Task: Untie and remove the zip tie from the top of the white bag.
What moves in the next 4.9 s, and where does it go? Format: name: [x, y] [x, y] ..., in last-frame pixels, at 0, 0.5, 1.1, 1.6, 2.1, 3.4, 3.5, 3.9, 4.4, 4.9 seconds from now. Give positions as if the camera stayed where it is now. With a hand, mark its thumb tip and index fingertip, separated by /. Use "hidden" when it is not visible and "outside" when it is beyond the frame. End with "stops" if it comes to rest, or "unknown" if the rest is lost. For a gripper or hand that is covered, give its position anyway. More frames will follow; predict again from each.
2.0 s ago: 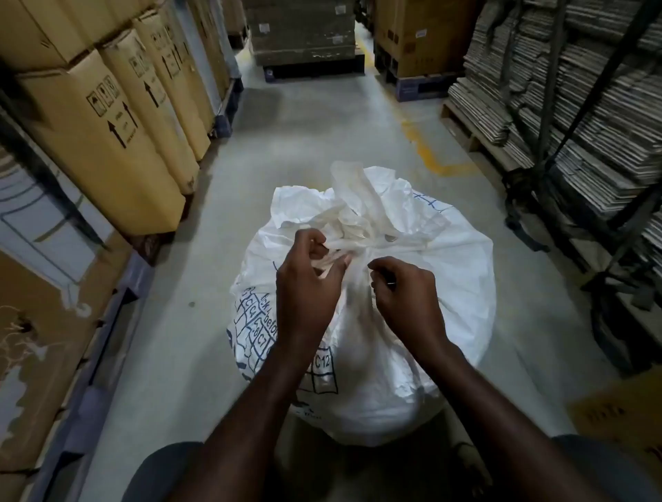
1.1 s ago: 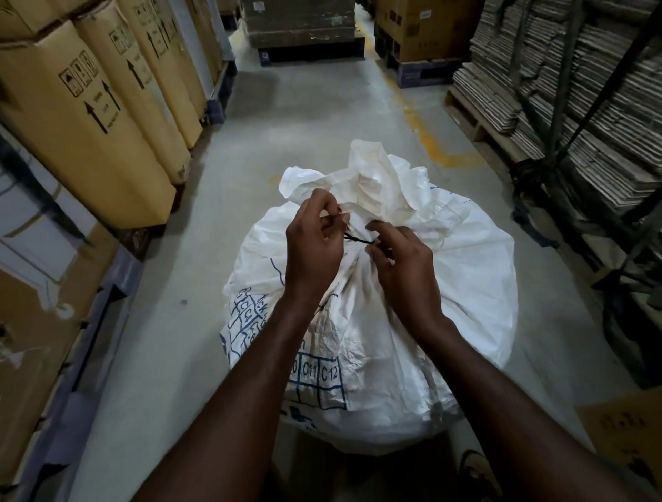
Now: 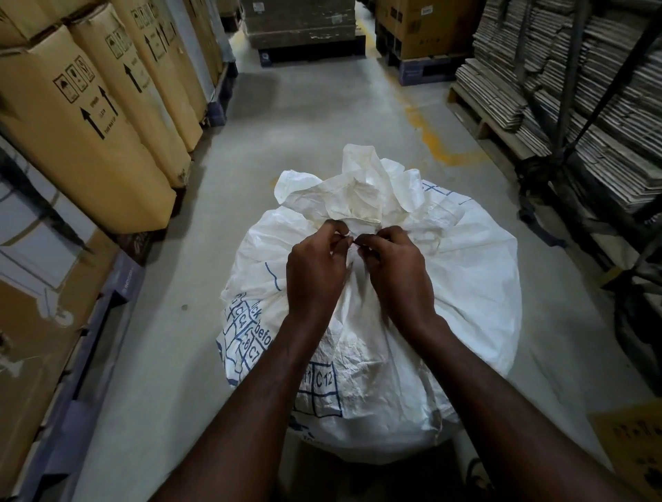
white woven bag: [370, 313] [370, 313] [372, 308] [373, 310] [378, 339] [475, 372] stops
black zip tie: [353, 241] [351, 245] [367, 245] [382, 245] [460, 281] hidden hidden outside outside outside
left hand: [346, 238]/[342, 232] [344, 240]/[343, 231] [329, 229]/[334, 214] [371, 247]/[329, 216] [361, 283]/[316, 258] outside outside outside outside outside
right hand: [363, 247]/[357, 237] [360, 250]/[357, 247] [386, 249]/[383, 249] [400, 241]/[399, 241] [509, 280]/[509, 277] unknown

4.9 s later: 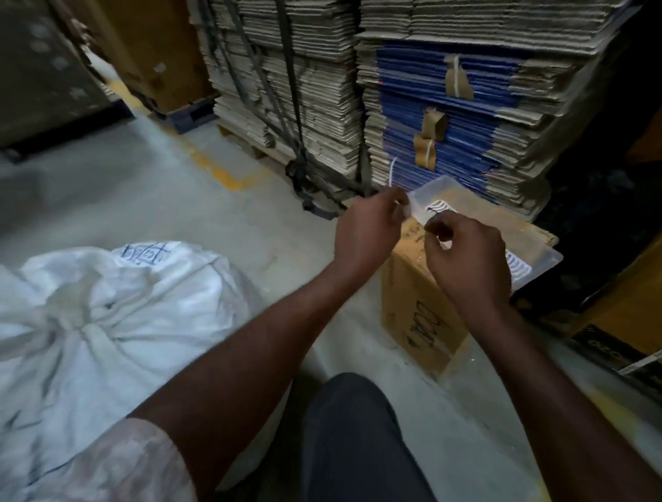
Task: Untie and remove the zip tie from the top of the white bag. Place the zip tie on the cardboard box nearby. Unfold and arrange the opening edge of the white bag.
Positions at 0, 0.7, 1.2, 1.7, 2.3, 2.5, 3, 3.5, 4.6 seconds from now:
white woven bag: [114, 347] [114, 347] [109, 393] [130, 388] [132, 385] [139, 384] [135, 380] [142, 376] [136, 367]
left hand: [399, 205]/[404, 200] outside outside outside [49, 412]/[5, 373] [71, 424]/outside outside/[31, 394] [22, 434]/outside [105, 385]/[76, 351]
right hand: [431, 232]/[427, 226] [24, 370]/[16, 373] outside [77, 362]/outside [105, 460]/[43, 470] [111, 465]/[61, 483] [91, 374]/[80, 353] [153, 365]/[151, 352] [108, 294]/[106, 291]

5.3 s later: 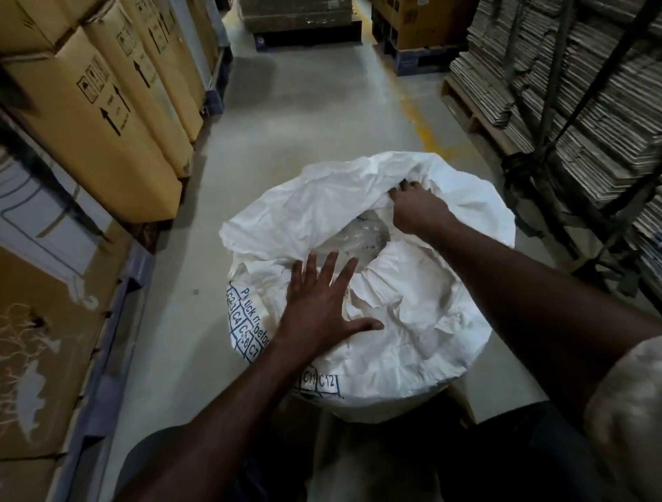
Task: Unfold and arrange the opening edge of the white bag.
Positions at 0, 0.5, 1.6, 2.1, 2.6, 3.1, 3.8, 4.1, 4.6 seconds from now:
white woven bag: [364, 285] [352, 265] [362, 283] [365, 282] [349, 280] [342, 281] [329, 280] [327, 277] [324, 280]
left hand: [383, 320]/[353, 256] [309, 268]/[295, 229] [249, 271]/[238, 275] [241, 291]/[282, 259] [258, 284]/[265, 258] [257, 263]/[267, 243] [290, 261]/[282, 238] [313, 266]/[305, 253] [293, 276]/[303, 272]
right hand: [404, 211]/[395, 189] [309, 226]/[274, 188] [266, 306]/[275, 264] [294, 302]/[287, 277] [309, 301]/[308, 272] [313, 307]/[307, 271] [346, 296]/[339, 234] [353, 269]/[347, 259] [342, 298]/[330, 255]

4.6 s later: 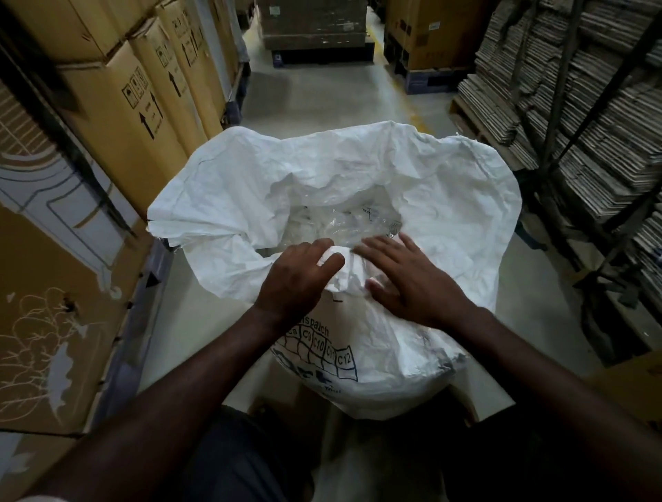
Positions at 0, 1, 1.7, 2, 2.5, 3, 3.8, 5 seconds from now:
white woven bag: [350, 267] [354, 263] [357, 263] [356, 263] [354, 263] [356, 276] [345, 262] [338, 261]
left hand: [321, 264]/[331, 260] [368, 289]/[369, 271] [403, 294]/[405, 283] [420, 307]/[419, 290] [397, 239]/[461, 207] [396, 208]/[392, 199] [402, 240]/[451, 200] [402, 251]/[440, 205]
right hand: [366, 283]/[356, 245] [400, 274]/[399, 266] [457, 277]/[451, 249] [425, 246]/[473, 234] [441, 265]/[445, 211] [461, 290]/[483, 245] [453, 242]/[450, 213] [443, 246]/[451, 226]

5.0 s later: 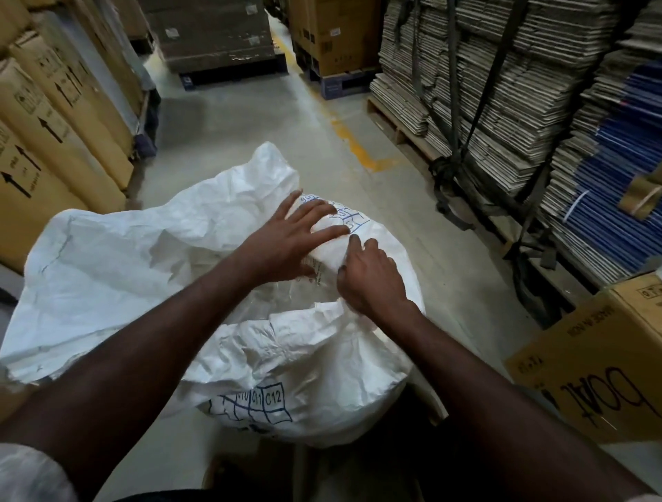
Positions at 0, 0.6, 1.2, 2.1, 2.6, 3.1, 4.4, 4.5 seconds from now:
white woven bag: [243, 305] [244, 311] [249, 315] [252, 316] [256, 319] [271, 320] [298, 302] [295, 302]
left hand: [314, 277]/[340, 224] [299, 210]/[321, 190] [312, 238]/[294, 222] [262, 232]/[268, 193] [281, 241]/[279, 188] [237, 227]/[240, 191] [227, 232]/[204, 203] [231, 234]/[197, 197]
right hand: [350, 265]/[356, 242] [309, 256]/[323, 181] [326, 236]/[327, 219] [331, 214]/[308, 199] [293, 223]/[277, 200] [287, 219]/[268, 186] [236, 221]/[210, 205] [234, 228]/[223, 218]

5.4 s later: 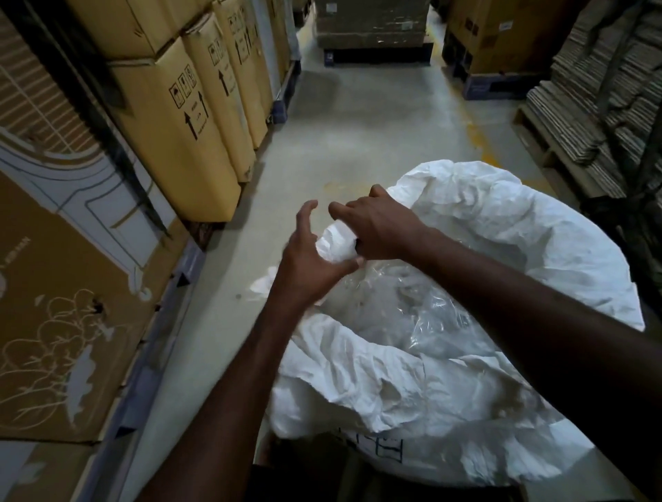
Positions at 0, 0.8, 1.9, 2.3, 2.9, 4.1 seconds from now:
white woven bag: [450, 326] [458, 330] [441, 340] [432, 353] [429, 362] [425, 374]
left hand: [362, 258]/[313, 207] [323, 253]/[297, 240] [277, 264]/[278, 264] [286, 262]/[224, 243] [304, 306]/[324, 317] [327, 319]/[291, 319]
right hand: [362, 242]/[343, 220] [357, 258]/[307, 223] [308, 316]/[311, 275] [358, 340]/[314, 284] [314, 372]/[320, 321] [346, 416]/[330, 346]

